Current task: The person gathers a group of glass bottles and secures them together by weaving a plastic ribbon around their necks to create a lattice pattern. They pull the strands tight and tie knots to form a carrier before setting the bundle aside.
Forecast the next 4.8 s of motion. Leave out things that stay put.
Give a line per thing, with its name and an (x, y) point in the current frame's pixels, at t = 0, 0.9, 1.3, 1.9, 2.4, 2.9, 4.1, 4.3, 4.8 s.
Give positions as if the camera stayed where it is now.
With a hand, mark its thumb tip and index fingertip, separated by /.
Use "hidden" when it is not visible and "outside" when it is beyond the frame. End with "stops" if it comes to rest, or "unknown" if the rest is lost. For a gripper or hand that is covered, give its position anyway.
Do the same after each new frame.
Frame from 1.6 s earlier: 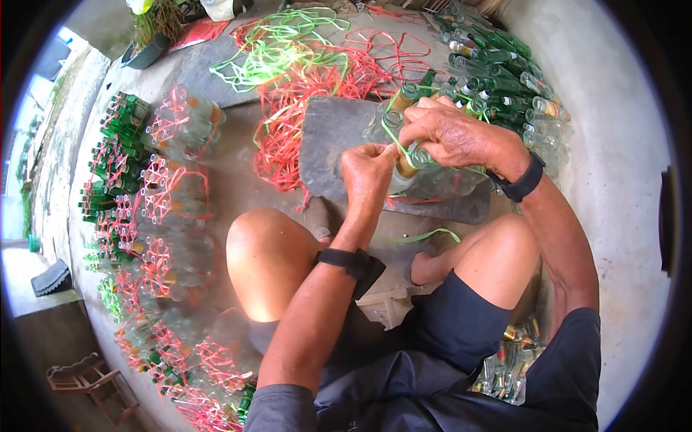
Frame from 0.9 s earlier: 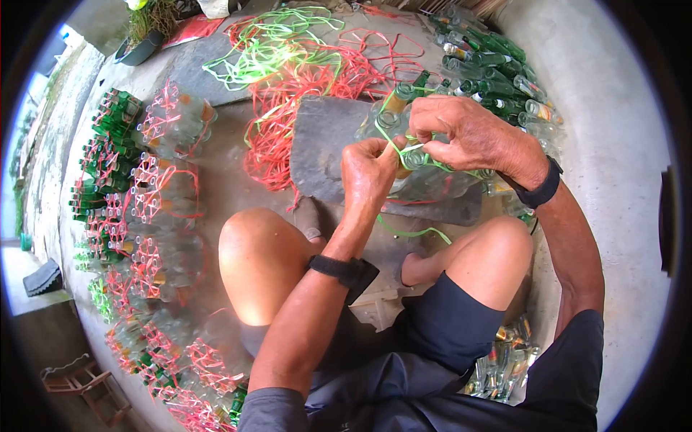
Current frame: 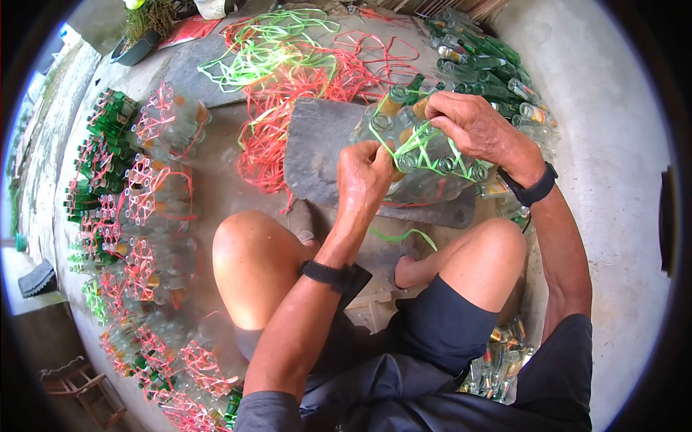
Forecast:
bundle of clear glass bottles: (415, 149) (415, 149) (432, 151) (442, 154) (450, 154) (464, 151) (467, 138) stops
green plastic ribbon: (413, 145) (400, 148) (397, 150) (394, 148) (397, 145) (396, 143) (392, 140) stops
left hand: (388, 144)/(388, 158) (381, 152)/(381, 158) (372, 149)/(369, 154) (363, 143)/(358, 142) (370, 135)/(364, 130) (367, 123)/(359, 124) (391, 111)/(384, 106) (384, 113)/(378, 107) (383, 112)/(378, 108)
right hand: (436, 124)/(439, 115) (428, 122)/(420, 119) (438, 171)/(442, 160) (438, 175)/(439, 163) (438, 175)/(442, 167) stops

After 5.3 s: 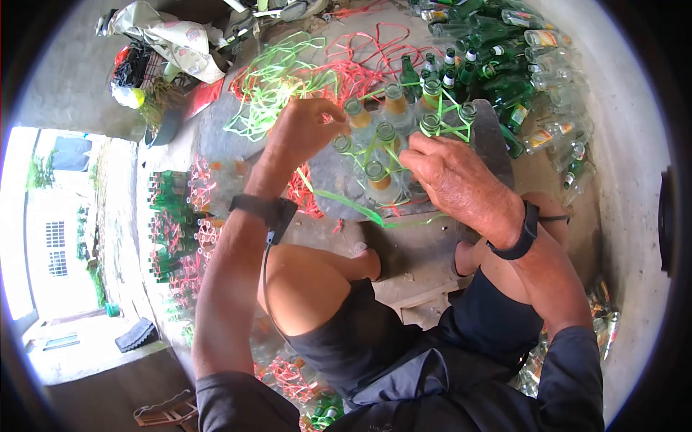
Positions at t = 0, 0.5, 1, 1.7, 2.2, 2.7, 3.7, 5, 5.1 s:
bundle of clear glass bottles: (391, 143) (392, 143) (397, 142) (401, 142) (404, 144) (401, 139) (406, 138) (400, 138) (400, 136)
green plastic ribbon: (367, 153) (367, 151) (370, 153) (371, 154) (376, 163) (385, 183) (405, 184) (424, 179) (423, 180)
left hand: (344, 132)/(340, 122) (337, 129)/(335, 134) (336, 127)/(335, 141) (334, 129)/(341, 140) (335, 145)/(346, 156) (373, 189)/(381, 189) (400, 191)/(400, 183) (424, 190)/(422, 180) (428, 186)/(425, 176)
right hand: (423, 168)/(418, 165) (426, 170)/(421, 161) (416, 175)/(431, 162) (410, 174)/(430, 162) (419, 166)/(436, 155) (441, 134)/(428, 114) (444, 165)/(442, 145) (458, 144)/(459, 128) (459, 142)/(460, 126)

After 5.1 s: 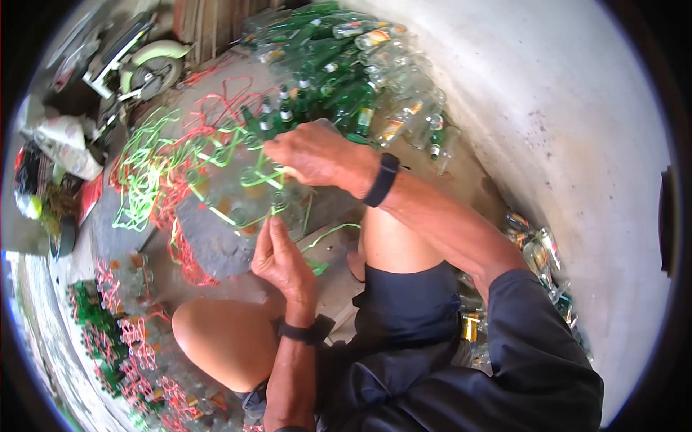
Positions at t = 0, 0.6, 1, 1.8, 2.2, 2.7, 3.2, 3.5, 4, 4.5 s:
left hand: (273, 217)/(270, 210) (280, 211)/(277, 204) (278, 211)/(280, 206) (274, 210)/(288, 225) (275, 210)/(290, 234) (272, 212)/(289, 229) (277, 211)/(292, 223) (272, 213)/(290, 223) (272, 211)/(289, 225) (273, 210)/(290, 218)
right hand: (287, 168)/(281, 154) (297, 150)/(281, 142) (273, 182)/(264, 184) (285, 190)/(279, 202) (289, 186)/(278, 204) (281, 198)/(277, 199) (277, 193)/(272, 192) (277, 177)/(274, 179) (278, 170)/(278, 167) (263, 197)/(271, 181)

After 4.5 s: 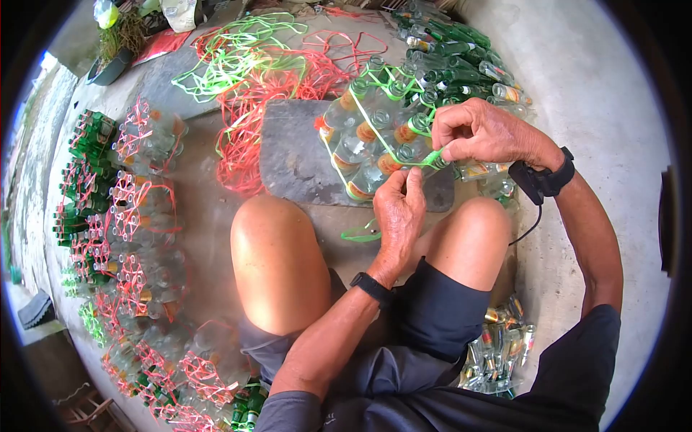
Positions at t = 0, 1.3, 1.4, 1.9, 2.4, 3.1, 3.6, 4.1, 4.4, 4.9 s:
green plastic ribbon: (428, 161) (422, 151) (423, 151) (420, 150) (417, 154) (402, 169) (397, 173) (402, 171) (414, 161) (414, 149)
left hand: (416, 169)/(418, 185) (413, 169)/(421, 180) (414, 169)/(421, 179) (413, 170)/(422, 180) (408, 175)/(414, 185) (394, 185)/(401, 193) (387, 191)/(389, 196) (392, 189)/(386, 195) (398, 172)/(393, 178) (400, 125)/(391, 130)
right hand: (448, 155)/(459, 149) (432, 112)/(423, 106) (429, 112)/(423, 107) (414, 108)/(406, 106) (410, 109)/(406, 110) (422, 147)/(416, 120) (429, 162)/(418, 120) (425, 164)/(416, 121) (421, 163)/(414, 123) (422, 162)/(412, 127)

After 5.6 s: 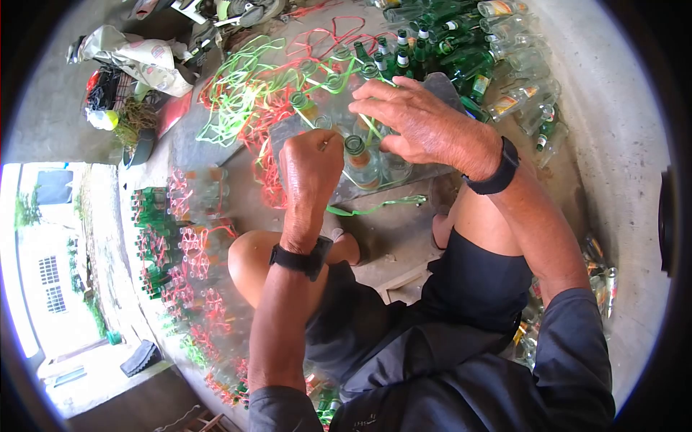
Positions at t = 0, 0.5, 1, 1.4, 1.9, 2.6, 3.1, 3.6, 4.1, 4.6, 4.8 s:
green plastic ribbon: (368, 132) (368, 133) (347, 149) (342, 144) (347, 142) (344, 139) (354, 124) (361, 117) (353, 127) (346, 138) (345, 140)
left hand: (333, 138)/(332, 137) (336, 148)/(336, 146) (334, 153)/(335, 153) (339, 149)/(341, 148) (346, 142)/(351, 146) (347, 132)/(359, 146) (342, 130)/(355, 138) (344, 132)/(358, 142) (337, 140)/(352, 146) (326, 148)/(332, 152) (323, 149)/(329, 154)
right hand: (390, 138)/(356, 108) (390, 139)/(355, 107) (386, 133)/(353, 105) (356, 127)/(344, 128) (356, 128)/(342, 138) (355, 123)/(348, 124) (369, 111)/(377, 99) (373, 87)/(383, 77) (375, 86)/(373, 86) (382, 94)/(382, 94) (362, 108)/(371, 102)

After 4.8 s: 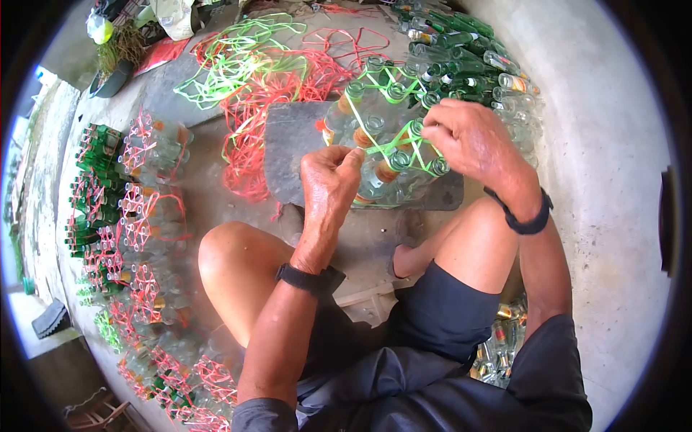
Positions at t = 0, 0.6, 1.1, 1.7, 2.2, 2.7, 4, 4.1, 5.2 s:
green plastic ribbon: (383, 150) (380, 148) (381, 150) (381, 150) (381, 150) (381, 150) (395, 151) (397, 152) (407, 152)
left hand: (360, 150)/(357, 157) (356, 146)/(353, 148) (352, 145)/(353, 124) (348, 149)/(353, 130) (350, 144)/(347, 142) (348, 142)/(346, 145) (375, 158)/(373, 136) (380, 163)/(375, 139) (393, 153)/(388, 158)
right hand: (429, 131)/(434, 128) (423, 175)/(436, 160) (430, 176)/(438, 161) (429, 177)/(441, 165) (429, 177)/(440, 164) (428, 177)/(437, 160) (447, 168)/(456, 154) (450, 164)/(457, 150) (435, 168)/(442, 164)

